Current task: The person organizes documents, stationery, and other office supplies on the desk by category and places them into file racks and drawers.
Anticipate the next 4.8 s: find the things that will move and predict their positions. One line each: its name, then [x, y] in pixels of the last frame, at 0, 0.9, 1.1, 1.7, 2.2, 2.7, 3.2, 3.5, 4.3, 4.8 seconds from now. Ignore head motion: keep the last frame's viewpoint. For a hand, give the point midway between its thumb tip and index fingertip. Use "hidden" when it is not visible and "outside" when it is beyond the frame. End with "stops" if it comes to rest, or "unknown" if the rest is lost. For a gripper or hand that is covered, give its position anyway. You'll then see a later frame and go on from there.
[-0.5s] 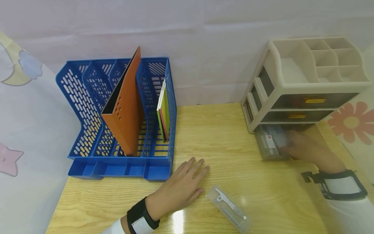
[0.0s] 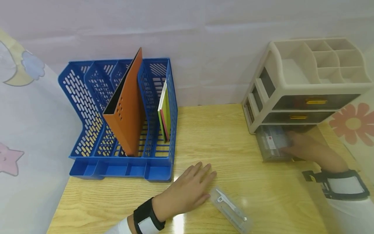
clear plastic compass case: [231, 209] [232, 210] [233, 209] [225, 171] [228, 156] [224, 139] [224, 137] [228, 135] [262, 148] [285, 151]
left hand: [217, 186] [229, 204] [227, 200] [219, 166] [220, 155] [216, 144] [218, 144] [222, 146] [217, 160] [211, 172]
right hand: [287, 143] [269, 141] [264, 142] [247, 143] [236, 153] [235, 137] [228, 136] [235, 133] [272, 136] [294, 138]

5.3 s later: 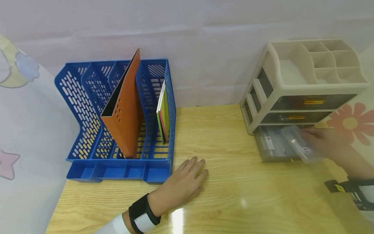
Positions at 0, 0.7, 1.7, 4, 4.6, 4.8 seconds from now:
clear plastic compass case: [300, 144] [294, 142] [291, 142] [289, 130] hidden hidden
translucent gray drawer with yellow handle: [291, 144] [291, 144] [291, 144] [288, 134] [284, 129] [284, 129]
left hand: [209, 181] [207, 182] [210, 169] [231, 169] [226, 166] [226, 166]
right hand: [306, 131] [301, 127] [299, 136] [299, 144] [292, 132] [291, 131]

